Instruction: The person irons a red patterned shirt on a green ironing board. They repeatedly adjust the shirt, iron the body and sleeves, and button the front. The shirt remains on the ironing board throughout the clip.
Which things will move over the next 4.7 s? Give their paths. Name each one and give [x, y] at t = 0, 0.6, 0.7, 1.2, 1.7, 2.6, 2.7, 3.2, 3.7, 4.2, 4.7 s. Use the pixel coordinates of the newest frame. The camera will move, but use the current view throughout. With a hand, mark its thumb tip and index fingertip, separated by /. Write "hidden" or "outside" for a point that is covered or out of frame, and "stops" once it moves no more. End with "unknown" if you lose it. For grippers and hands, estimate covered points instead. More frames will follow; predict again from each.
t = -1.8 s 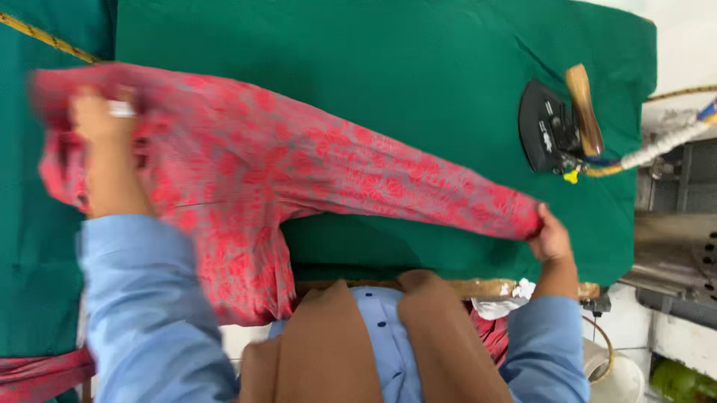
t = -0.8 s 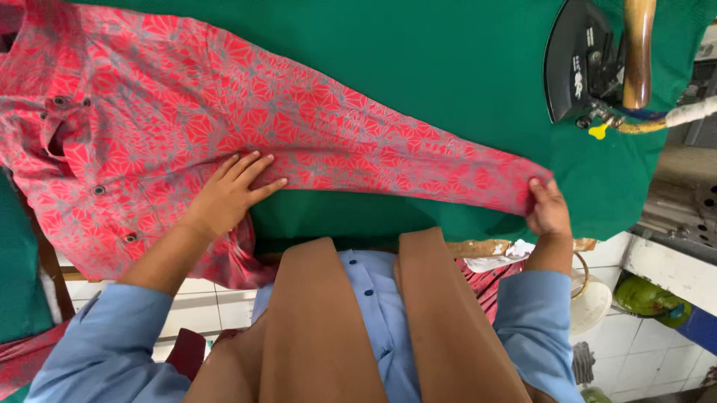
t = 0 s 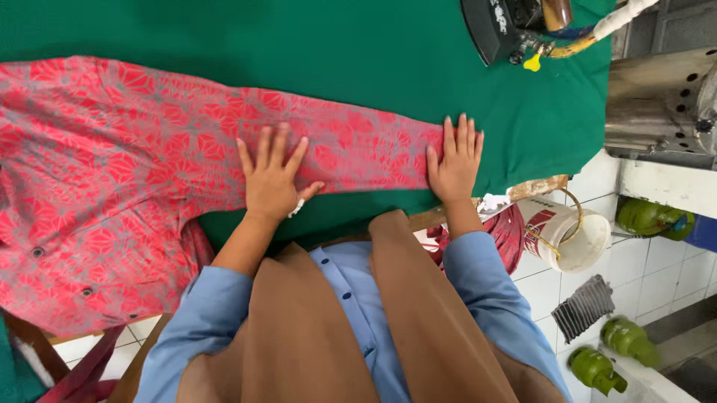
red patterned shirt: [129, 179] [105, 178] [106, 174] [131, 185] [124, 179] [145, 175] [149, 178] [99, 186] [89, 183] [137, 153] [106, 161]
black steam iron with wooden handle: [506, 17] [506, 17] [506, 17] [506, 17] [506, 17] [421, 137] [397, 132] [162, 135] [398, 103] [222, 141] [116, 103]
left hand: [322, 184]/[303, 140] [276, 160]/[218, 118] [298, 147]/[246, 103] [352, 149]/[329, 98] [436, 153]/[431, 110] [198, 154]/[212, 157] [201, 156]/[215, 160] [102, 234]/[117, 220] [109, 52]/[99, 37] [126, 31]/[114, 24] [62, 97]/[24, 66]
right hand: [435, 145]/[455, 119] [425, 139]/[447, 109] [424, 138]/[447, 107] [485, 126]/[471, 129] [537, 34]/[535, 29] [452, 130]/[442, 110] [426, 126]/[416, 104] [200, 112]/[187, 92] [431, 104]/[438, 69] [271, 150]/[256, 114] [191, 99]/[169, 58]

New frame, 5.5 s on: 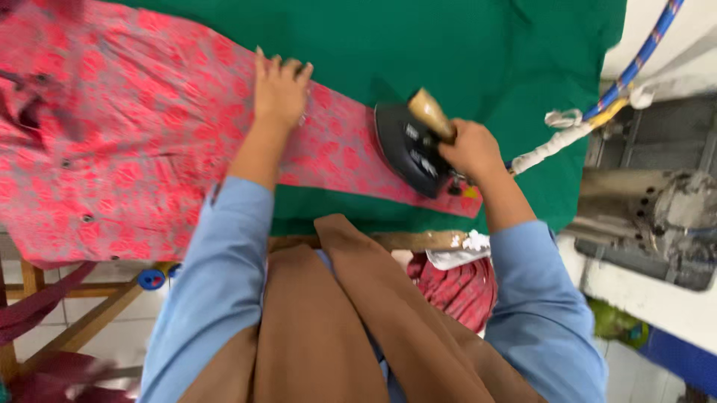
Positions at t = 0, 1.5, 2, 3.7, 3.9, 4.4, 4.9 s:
red patterned shirt: [157, 134] [193, 113] [225, 120] [212, 31] [194, 42] [213, 65] [199, 78]
black steam iron with wooden handle: [417, 146] [514, 89] stops
left hand: [312, 83]/[310, 63] [50, 167]/[54, 168] [59, 210]/[48, 207] outside [151, 183]/[152, 173] [340, 177]/[341, 175] [405, 211]/[428, 187]
right hand: [440, 146]/[444, 131] [374, 184]/[378, 146] [389, 186]/[401, 140] [522, 157]/[520, 149] [424, 173]/[417, 158] [455, 189]/[453, 191] [440, 213]/[439, 207]

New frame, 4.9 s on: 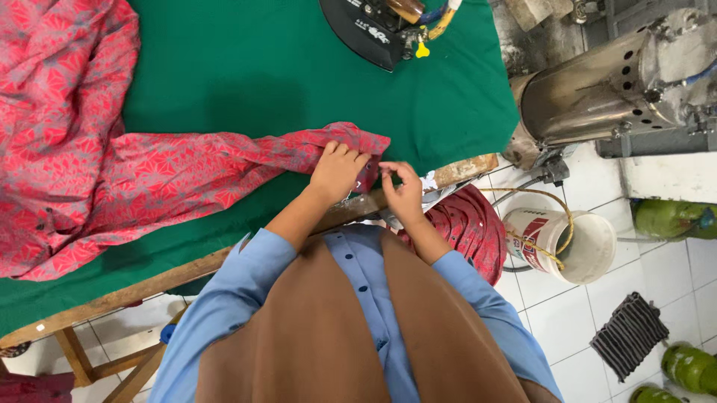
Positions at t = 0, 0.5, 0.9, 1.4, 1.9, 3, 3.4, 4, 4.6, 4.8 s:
red patterned shirt: [73, 140] [77, 139] [59, 145] [75, 136] [83, 133] [101, 148] [89, 139] [51, 140] [32, 143] [34, 146]
left hand: [355, 187]/[366, 153] [349, 171]/[335, 138] [320, 163]/[323, 152] [328, 172]/[329, 160] [355, 142]/[353, 138] [357, 178]/[355, 125] [342, 107]/[339, 81] [289, 133]/[284, 127] [282, 187]/[286, 168] [284, 177]/[280, 166]
right hand: [387, 174]/[383, 168] [370, 182]/[376, 168] [335, 163]/[333, 147] [375, 146]/[371, 147] [414, 172]/[416, 153] [418, 189]/[426, 185] [384, 176]/[386, 154] [333, 137]/[328, 124] [289, 176]/[287, 171] [287, 177]/[282, 169]

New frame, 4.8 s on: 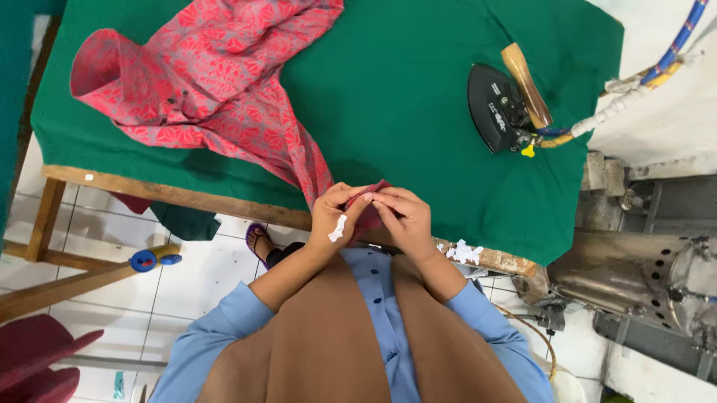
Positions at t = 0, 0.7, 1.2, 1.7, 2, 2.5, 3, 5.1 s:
red patterned shirt: [224, 73] [227, 91] [216, 92] [226, 92] [227, 87] [218, 88] [245, 84] outside
left hand: [370, 201]/[372, 191] [374, 218]/[382, 210] [385, 216]/[387, 215] [373, 215]/[379, 216] [383, 231]/[394, 235] [366, 221]/[364, 213] [156, 99]/[121, 70] unknown
right hand: [376, 203]/[377, 195] [390, 214]/[390, 208] [400, 232]/[401, 231] [463, 279]/[465, 269] [430, 249]/[433, 235] [387, 231]/[381, 224] [501, 213]/[492, 213] [603, 110]/[571, 99]

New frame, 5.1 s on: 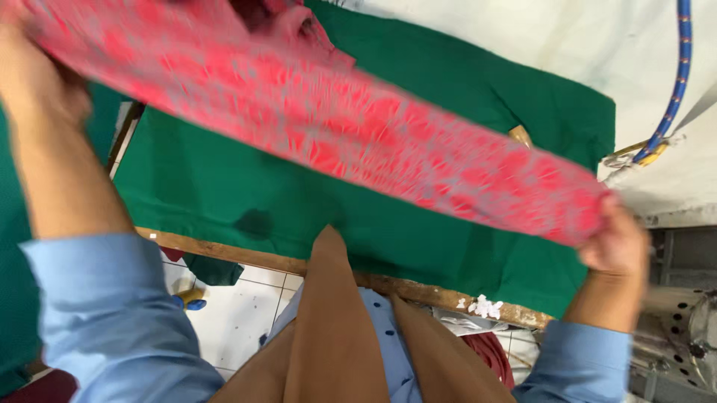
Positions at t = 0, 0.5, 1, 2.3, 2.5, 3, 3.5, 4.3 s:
red patterned shirt: [258, 90] [263, 141] [253, 130] [272, 150] [281, 145] [281, 145] [262, 127] [275, 108]
black steam iron with wooden handle: [520, 137] [520, 137] [520, 137] [520, 137] [520, 137] [510, 163] [372, 200] [216, 152]
right hand: [610, 197]/[579, 181] [491, 250]/[473, 246] [492, 266]/[481, 260] [488, 253]/[480, 248] [539, 227]/[540, 221] [511, 166]/[521, 160] [412, 231]/[405, 216] [254, 155]/[250, 146]

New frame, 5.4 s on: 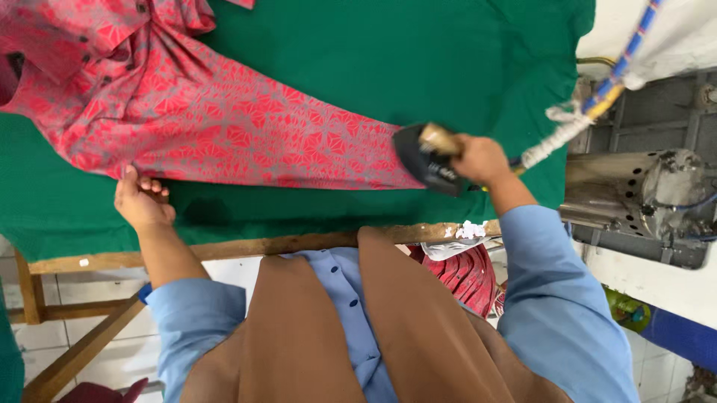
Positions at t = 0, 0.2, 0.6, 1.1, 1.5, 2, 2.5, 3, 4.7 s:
red patterned shirt: [157, 95] [159, 92] [150, 89] [152, 92] [157, 96] [73, 158] [165, 66] [197, 74] outside
black steam iron with wooden handle: [435, 157] [378, 175] [407, 169] [493, 107] stops
left hand: [124, 159]/[132, 174] [123, 162]/[139, 179] [94, 168]/[119, 175] [84, 157]/[108, 164] [172, 204]/[162, 201] outside outside [262, 187]/[241, 155] unknown
right hand: [449, 158]/[446, 139] [395, 178]/[384, 163] [418, 172]/[414, 158] [448, 141]/[476, 114] [405, 137]/[397, 128] outside [418, 152]/[427, 141] [389, 159]/[396, 160] outside

